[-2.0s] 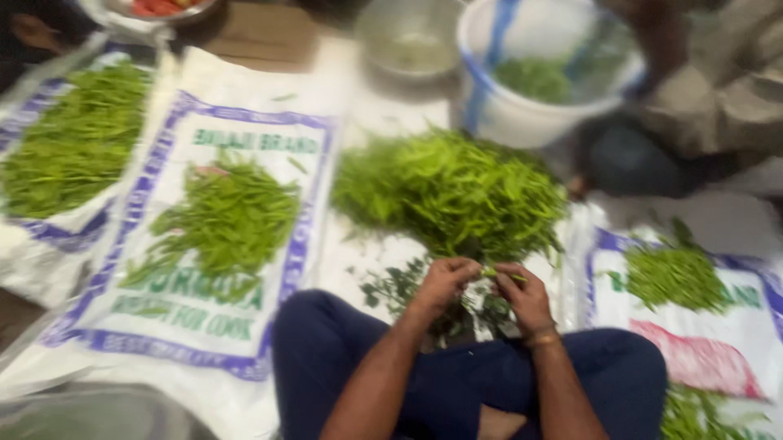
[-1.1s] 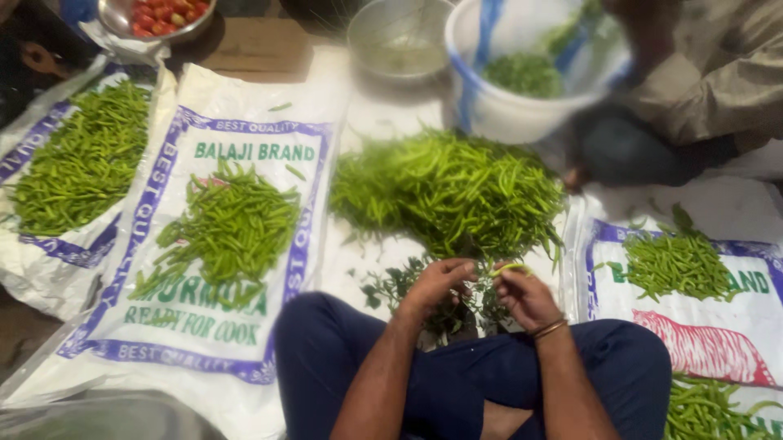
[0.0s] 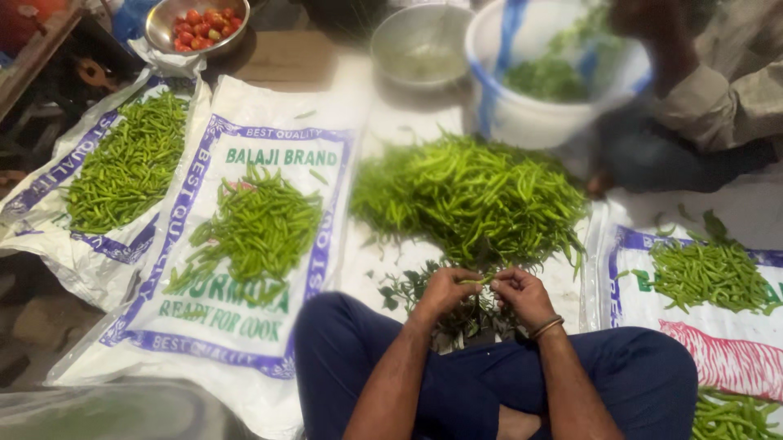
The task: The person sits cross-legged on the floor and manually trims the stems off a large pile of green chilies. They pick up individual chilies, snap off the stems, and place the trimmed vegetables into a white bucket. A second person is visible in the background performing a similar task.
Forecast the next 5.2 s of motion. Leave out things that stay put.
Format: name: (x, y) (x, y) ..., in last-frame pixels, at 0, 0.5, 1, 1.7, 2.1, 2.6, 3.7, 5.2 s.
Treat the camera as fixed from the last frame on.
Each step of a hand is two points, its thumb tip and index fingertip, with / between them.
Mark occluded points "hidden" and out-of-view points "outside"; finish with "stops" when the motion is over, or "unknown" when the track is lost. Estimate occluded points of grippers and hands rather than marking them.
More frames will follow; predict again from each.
green chili: hidden hidden hidden hidden (507, 291) (616, 303) (501, 271) hidden
left hand: (480, 287)/(479, 275) (469, 265)/(469, 263) (483, 280)/(480, 285) (455, 286)/(451, 281) (502, 288)/(503, 289) (453, 281)/(444, 282) (473, 274)/(472, 271) (379, 236)/(374, 233)
right hand: (492, 282)/(491, 277) (500, 274)/(496, 273) (505, 277)/(504, 273) (539, 243)/(546, 248) (517, 275)/(513, 277) (546, 276)/(545, 269) (491, 276)/(492, 278) (575, 258)/(593, 251)

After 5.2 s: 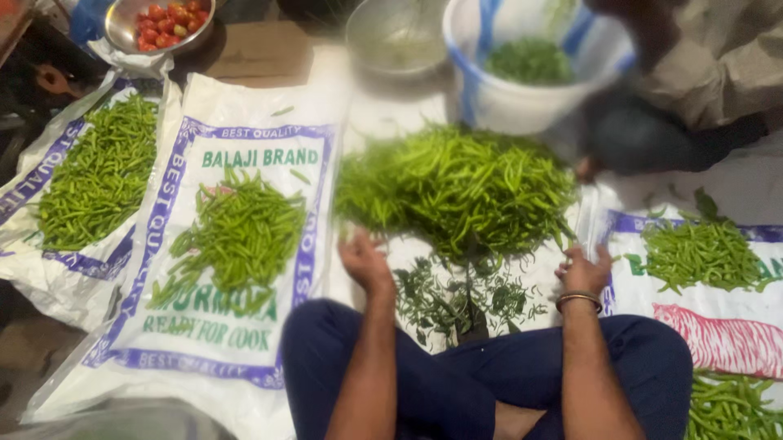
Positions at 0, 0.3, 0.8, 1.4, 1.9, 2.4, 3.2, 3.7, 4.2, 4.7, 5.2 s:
green chili: hidden hidden (490, 279) (477, 288) (461, 277) hidden hidden hidden hidden hidden hidden
green chili: hidden hidden hidden hidden hidden hidden (507, 273) (489, 275) (468, 273) hidden hidden
left hand: (370, 235)/(364, 233) (399, 243)/(400, 241) (459, 274)/(459, 273) (473, 301)/(469, 293) (466, 278)/(465, 273) (407, 245)/(413, 247) (463, 273)/(462, 271) (473, 289)/(471, 277) (469, 279)/(468, 271) (373, 238)/(377, 236) (439, 261)/(443, 261)
right hand: (569, 250)/(586, 242) (528, 250)/(534, 243) (494, 277)/(491, 279) (490, 283)/(492, 281) (485, 280)/(483, 280) (526, 237)/(535, 238) (488, 276)/(488, 273) (493, 282)/(486, 268) (486, 276)/(485, 273) (508, 259)/(512, 261) (503, 269)/(502, 269)

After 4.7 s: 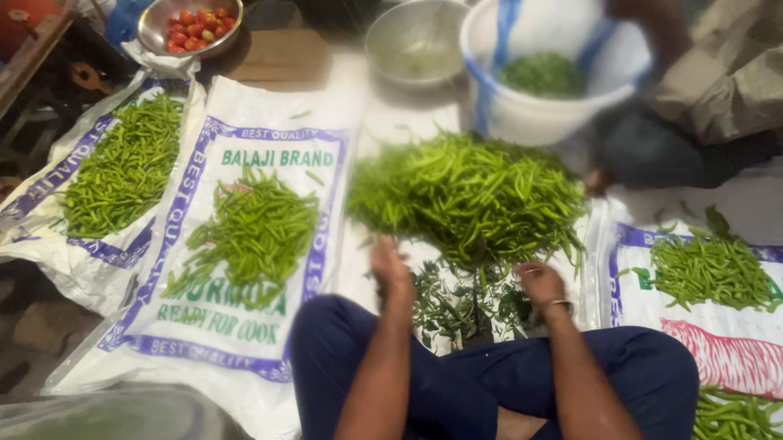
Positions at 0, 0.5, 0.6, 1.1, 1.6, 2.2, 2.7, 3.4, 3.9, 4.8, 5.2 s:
green chili: hidden (525, 271) (523, 275) (513, 275) (472, 278) hidden hidden hidden hidden hidden hidden
green chili: hidden hidden hidden hidden hidden (526, 263) (522, 281) hidden hidden hidden hidden
green chili: hidden hidden hidden hidden hidden hidden hidden hidden hidden (533, 277) (507, 280)
left hand: (381, 236)/(385, 235) (446, 261)/(450, 262) (459, 269)/(461, 272) (470, 293)/(456, 292) (475, 282)/(475, 275) (401, 245)/(407, 245) (471, 276)/(471, 265) (475, 281)/(474, 287) (441, 267)/(434, 256) (452, 270)/(453, 268) (463, 280)/(461, 282)
right hand: (515, 262)/(519, 265) (510, 272)/(509, 272) (503, 272)/(503, 273) (502, 278)/(501, 277) (497, 276)/(491, 274) (516, 257)/(520, 246) (527, 283)/(521, 280) (497, 280)/(495, 281) (553, 262)/(558, 260) (503, 275)/(499, 269) (487, 278)/(487, 281)

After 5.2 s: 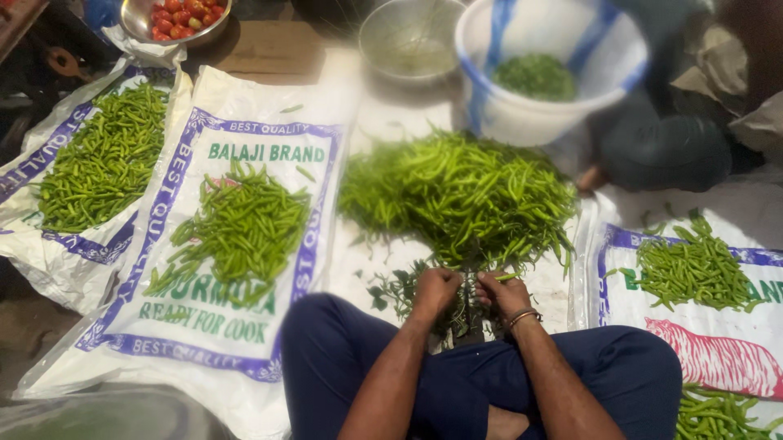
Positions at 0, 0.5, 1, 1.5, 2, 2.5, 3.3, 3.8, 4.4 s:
green chili: (502, 277) (467, 277) (458, 282) hidden hidden hidden hidden hidden hidden
green chili: hidden hidden hidden hidden (532, 271) (496, 270) (493, 273) (476, 279) hidden
left hand: (459, 277)/(456, 279) (467, 285)/(469, 277) (464, 289)/(462, 286) (428, 243)/(432, 246) (437, 245)/(440, 250) (468, 265)/(465, 262) (463, 268)/(460, 268) (480, 283)/(480, 272) (392, 235)/(382, 230)
right hand: (482, 275)/(482, 278) (486, 278)/(481, 275) (484, 285)/(483, 284) (514, 254)/(534, 249) (551, 274)/(548, 267) (515, 273)/(512, 266) (512, 273)/(511, 265) (496, 283)/(493, 278) (562, 253)/(565, 252)

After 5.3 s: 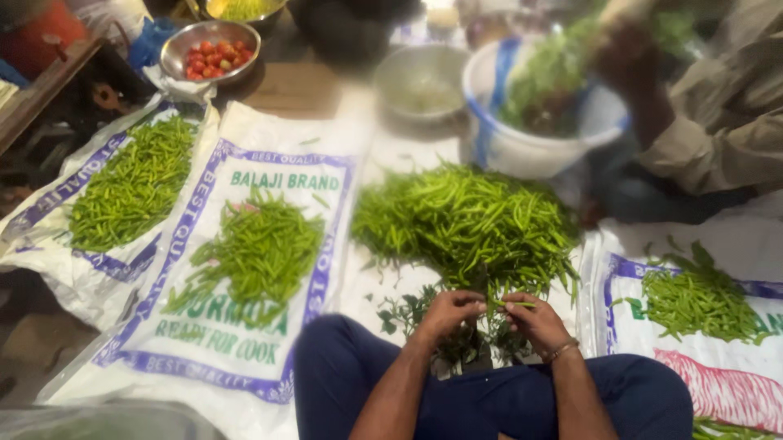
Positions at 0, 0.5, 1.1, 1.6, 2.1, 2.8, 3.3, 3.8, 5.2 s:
green chili: (511, 304) (521, 309) (511, 297) (494, 314) (472, 308) hidden hidden hidden hidden
green chili: hidden hidden hidden hidden hidden hidden hidden (503, 299) (468, 306)
left hand: (483, 308)/(482, 300) (463, 289)/(467, 288) (448, 301)/(447, 298) (468, 307)/(466, 307) (474, 316)/(473, 303) (393, 264)/(378, 255) (432, 277)/(432, 277) (456, 301)/(453, 301) (477, 312)/(475, 303)
right hand: (509, 305)/(503, 300) (532, 299)/(534, 287) (498, 300)/(500, 302) (500, 304)/(500, 306) (492, 305)/(487, 308) (578, 293)/(577, 289) (544, 283)/(544, 277) (488, 302)/(487, 303) (491, 306)/(486, 304)

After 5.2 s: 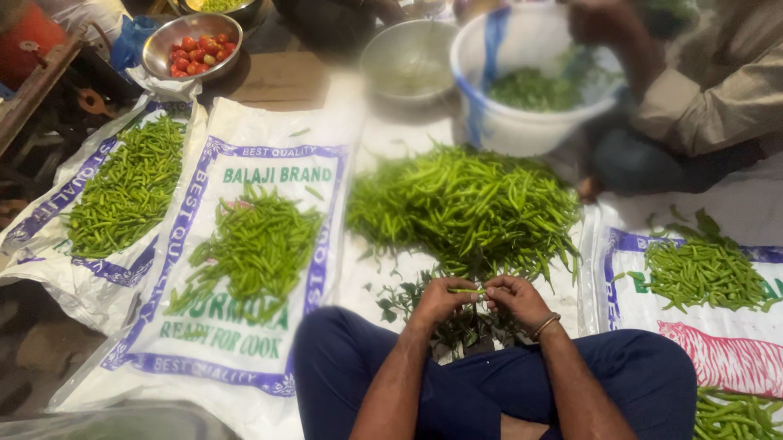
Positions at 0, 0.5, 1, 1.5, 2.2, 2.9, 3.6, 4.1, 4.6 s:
green chili: hidden hidden hidden (504, 286) (492, 283) (467, 286) hidden hidden hidden
green chili: hidden hidden hidden hidden hidden hidden hidden (474, 293) (497, 287)
left hand: (476, 297)/(474, 288) (471, 294)/(469, 289) (404, 259)/(405, 260) (449, 272)/(451, 276) (468, 297)/(466, 291) (470, 291)/(469, 287) (437, 283)/(426, 285) (464, 286)/(464, 282) (449, 279)/(452, 278)
right hand: (490, 290)/(486, 288) (485, 292)/(485, 290) (539, 266)/(557, 266) (490, 283)/(490, 282) (495, 285)/(490, 281) (487, 287)/(485, 286) (524, 277)/(526, 270) (476, 297)/(474, 288) (487, 287)/(487, 278)

